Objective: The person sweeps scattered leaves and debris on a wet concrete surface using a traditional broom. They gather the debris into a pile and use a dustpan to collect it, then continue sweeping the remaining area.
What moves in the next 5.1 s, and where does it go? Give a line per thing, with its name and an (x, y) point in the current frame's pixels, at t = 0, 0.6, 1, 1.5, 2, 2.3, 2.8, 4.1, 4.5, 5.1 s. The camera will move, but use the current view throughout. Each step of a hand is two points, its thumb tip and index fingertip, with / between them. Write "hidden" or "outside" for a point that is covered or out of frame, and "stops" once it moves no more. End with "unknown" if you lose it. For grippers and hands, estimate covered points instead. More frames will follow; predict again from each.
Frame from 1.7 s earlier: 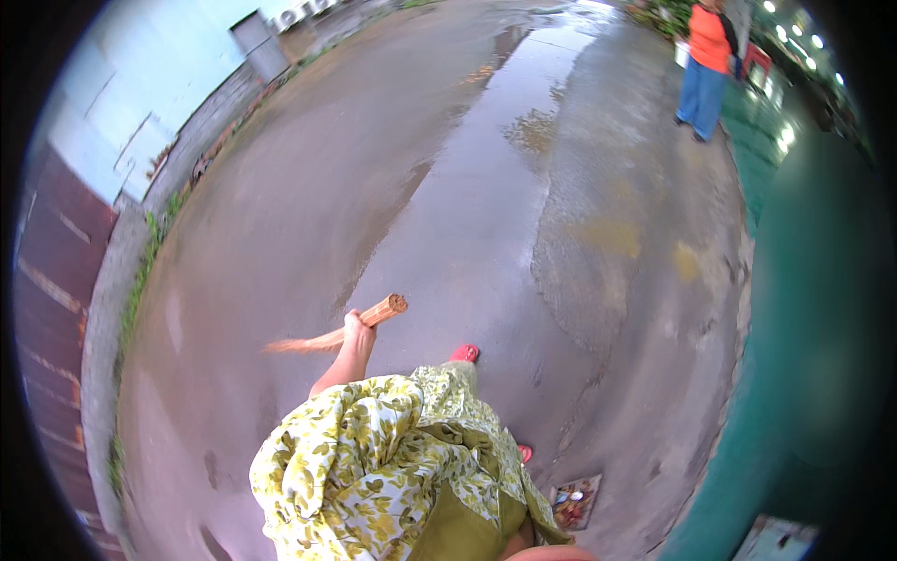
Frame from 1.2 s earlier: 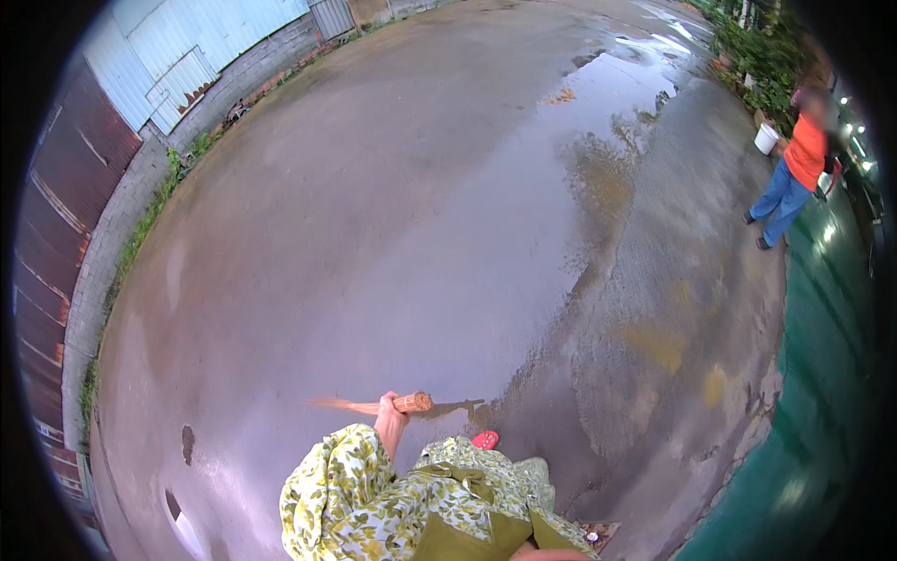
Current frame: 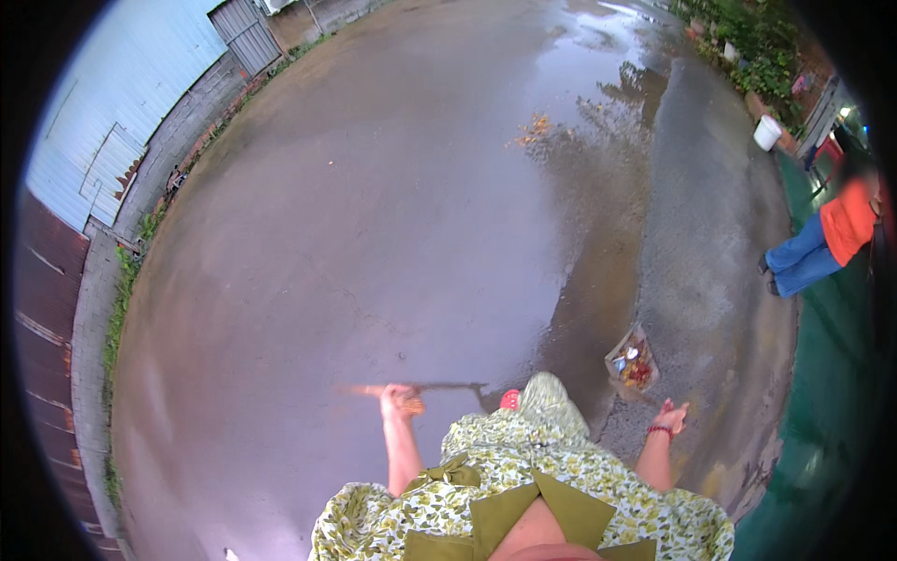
brown stick broom: (384, 393) (359, 270) (330, 229) (377, 178) (432, 114) (295, 156) (333, 125) (307, 112) (336, 121) (343, 75)
long-handled metal dustpan: (632, 365) (593, 284) (560, 223) (524, 192) (511, 165) (495, 155) (451, 132) (458, 131) (460, 141) (448, 96)
left hand: (395, 384)/(397, 388) (358, 281)/(364, 281) (339, 253)/(340, 255) (396, 190)/(395, 194) (421, 128)/(420, 133) (304, 160)/(298, 166) (323, 134)/(324, 134) (308, 114)/(306, 117) (341, 123)/(333, 128) (338, 82)/(339, 83)
right hand: (687, 401)/(682, 418) (653, 281)/(662, 306) (624, 238)/(622, 249) (602, 198)/(596, 208) (573, 149)/(575, 159) (558, 124)/(571, 139) (497, 56)/(498, 70) (465, 95)/(479, 99) (456, 81)/(472, 81) (438, 53)/(430, 61)

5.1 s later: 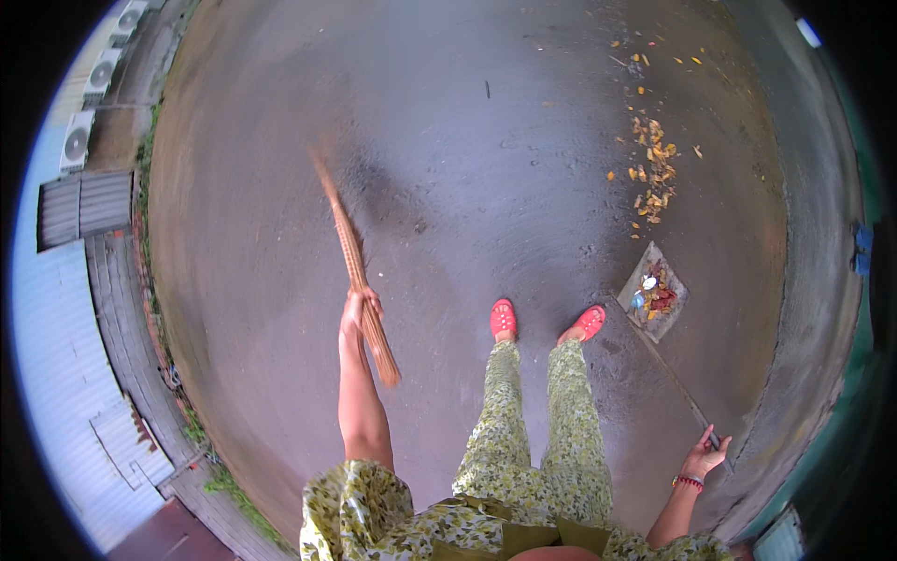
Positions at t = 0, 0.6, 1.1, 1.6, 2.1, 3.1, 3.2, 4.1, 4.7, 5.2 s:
brown stick broom: (352, 255) (607, 198) (670, 209) (684, 242) (636, 110) (650, 84) (652, 89) (543, 173) (609, 240) (409, 180)
long-handled metal dustpan: (653, 295) (684, 333) (684, 316) (672, 339) (644, 329) (653, 266) (658, 263) (695, 253) (688, 252) (705, 247)
pile of yellow leaves: (653, 168) (653, 168) (653, 168) (653, 168) hidden hidden (659, 78) (674, 96) (647, 136) (647, 136)
left hand: (376, 295)/(373, 288) (599, 254)/(587, 220) (666, 250)/(662, 250) (657, 257)/(651, 255) (618, 113)/(615, 112) (640, 91)/(637, 90) (633, 98)/(632, 92) (429, 309)/(439, 234) (634, 306)/(625, 291) (422, 259)/(417, 246)
right hand: (733, 436)/(722, 437) (719, 447)/(709, 444) (687, 439)/(678, 436) (656, 450)/(644, 447) (628, 450)/(621, 441) (652, 390)/(641, 384) (657, 389)/(645, 385) (742, 383)/(736, 383) (764, 343)/(761, 342) (756, 334)/(752, 334)

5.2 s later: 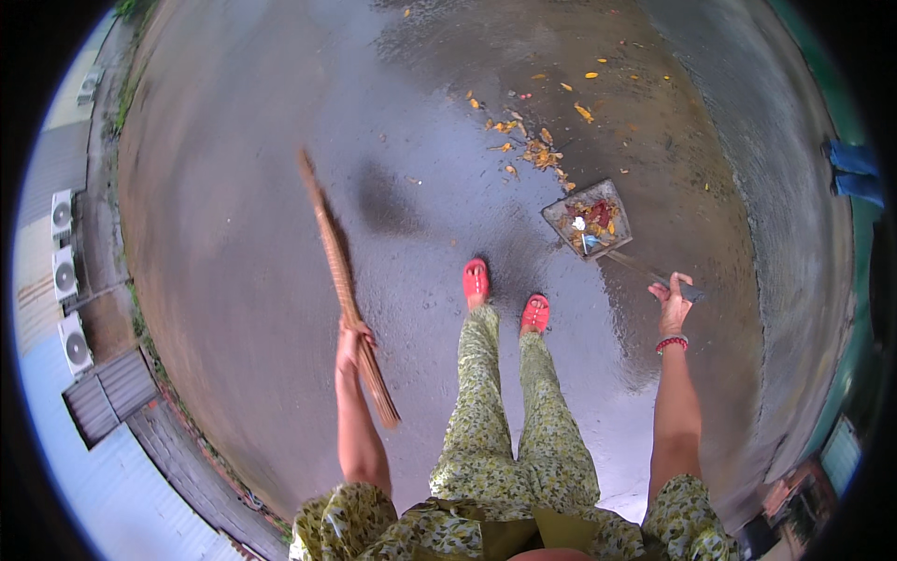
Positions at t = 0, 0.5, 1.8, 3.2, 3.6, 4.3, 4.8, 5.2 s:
brown stick broom: (342, 280) (476, 231) (524, 239) (468, 251) (461, 261) (523, 291) (475, 306) (499, 312)
long-handled metal dustpan: (590, 222) (603, 217) (610, 219) (594, 246) (601, 247) stops
pile of yellow leaves: (533, 146) (554, 157) (580, 198) (576, 243) (571, 236) (577, 234) stops
left hand: (368, 326)/(364, 318) (462, 317)/(447, 277) (505, 292)/(501, 247) (462, 321)/(453, 296) (457, 338)/(451, 303) (507, 371)/(497, 329) (460, 392)/(448, 347) (476, 377)/(468, 328)
right hand: (675, 274)/(674, 274) (669, 283)/(667, 286) (655, 273)/(655, 275) (670, 314)/(670, 313) (647, 306)/(649, 306) (640, 293)/(643, 292) (641, 300)/(643, 298) (647, 308)/(648, 308)

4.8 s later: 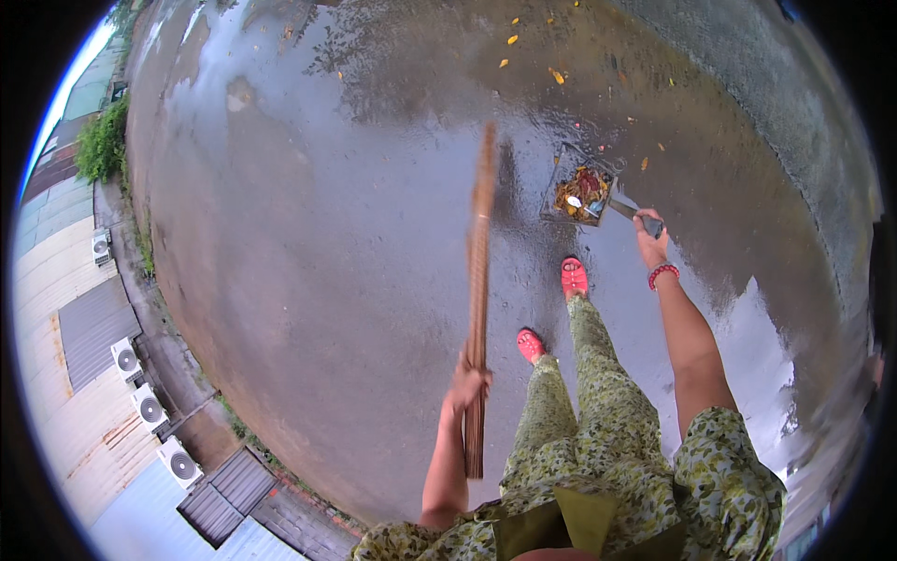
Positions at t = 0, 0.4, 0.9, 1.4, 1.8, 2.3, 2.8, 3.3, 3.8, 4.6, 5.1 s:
brown stick broom: (478, 292) (505, 289) (499, 279) (401, 338) (506, 305) (488, 267) (441, 198) (411, 219) (450, 252) (427, 287) (410, 247)
long-handled metal dustpan: (582, 194) (580, 193) (588, 208) (591, 210) (585, 204) (588, 197) (597, 203) (595, 192) (601, 190) (594, 193) (597, 186)
pile of yellow leaves: (575, 189) (575, 188) (583, 204) (585, 207) (580, 202) (586, 197) (594, 201) (592, 188) (599, 183) (592, 185) (591, 175)
left hand: (492, 371)/(472, 335) (505, 353)/(486, 314) (493, 345)/(479, 305) (427, 396)/(420, 379) (513, 365)/(512, 364) (489, 324)/(488, 315) (405, 275)/(407, 261) (373, 300)/(373, 257) (420, 314)/(424, 269) (408, 350)/(408, 301) (397, 301)/(399, 289)
right hand: (635, 219)/(637, 216) (645, 225)/(647, 224) (664, 244)/(666, 243) (672, 246)/(673, 244) (665, 240)/(666, 239) (644, 257)/(647, 258) (672, 287)/(672, 287) (669, 234)/(666, 239) (666, 172)/(668, 189) (681, 136)/(689, 152) (698, 301)/(689, 296)

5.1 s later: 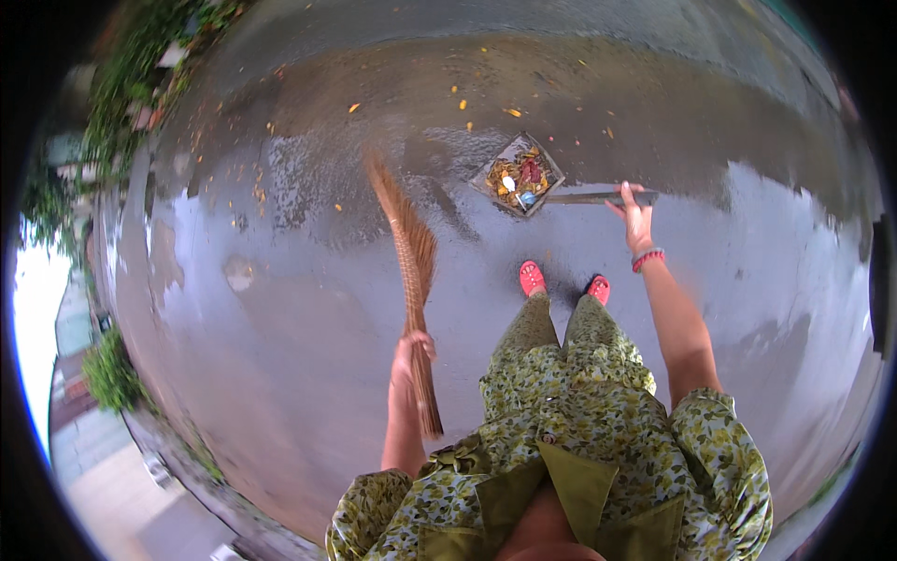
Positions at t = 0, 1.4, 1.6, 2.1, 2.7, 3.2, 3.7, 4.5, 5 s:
brown stick broom: (415, 292) (494, 209) (448, 191) (564, 266) (595, 237) (438, 178) (594, 166) (630, 117) (517, 90)
long-handled metal dustpan: (520, 177) (612, 303) stops
pile of yellow leaves: (514, 174) (609, 298) stops
left hand: (427, 334)/(425, 327) (477, 239)/(475, 242) (450, 218)/(446, 214) (552, 315)/(549, 296) (591, 296)/(585, 273) (462, 203)/(456, 200) (591, 195)/(588, 202) (635, 151)/(632, 155) (557, 117)/(556, 119)
right hand: (625, 185)/(620, 188) (631, 367)/(629, 373) (596, 348)/(589, 352) (513, 345)/(518, 343) (554, 331)/(558, 325) (460, 238)/(463, 238) (558, 212)/(560, 214) (611, 163)/(610, 165) (569, 138)/(566, 136)

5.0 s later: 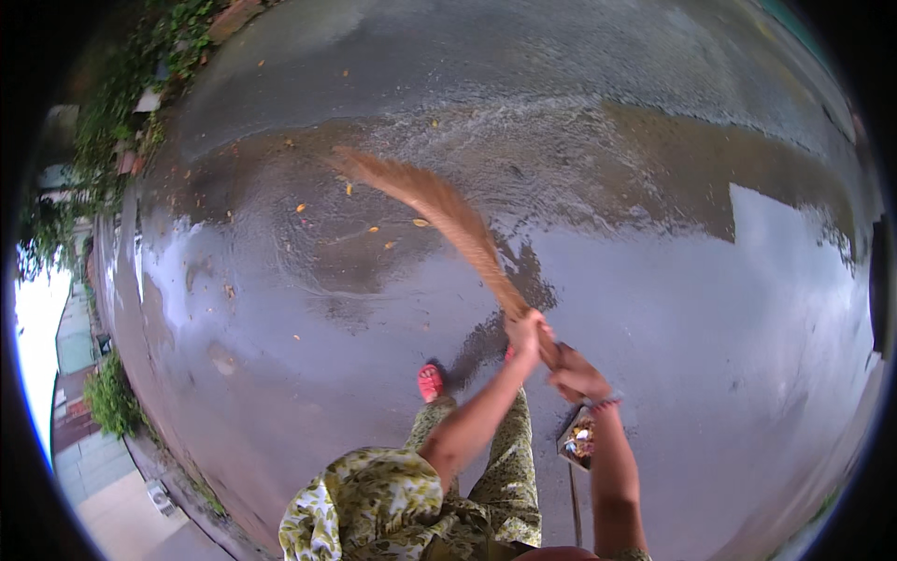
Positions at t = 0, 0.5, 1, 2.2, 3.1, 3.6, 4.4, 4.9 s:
brown stick broom: (484, 264) (519, 209) (322, 260) (366, 336) (314, 391) (351, 450) (274, 433) (242, 426)
left hand: (540, 314)/(537, 319) (536, 247)/(536, 252) (362, 303)/(356, 300) (373, 390)/(373, 395) (327, 439)/(328, 443) (357, 503)/(358, 499) (275, 482)/(279, 461) (254, 457)/(254, 446)
right hand: (546, 380)/(546, 357) (500, 291)/(503, 290) (358, 356)/(363, 338) (337, 425)/(342, 421) (303, 472)/(309, 465) (326, 520)/(328, 522) (258, 494)/(264, 490) (244, 480)/(248, 478)

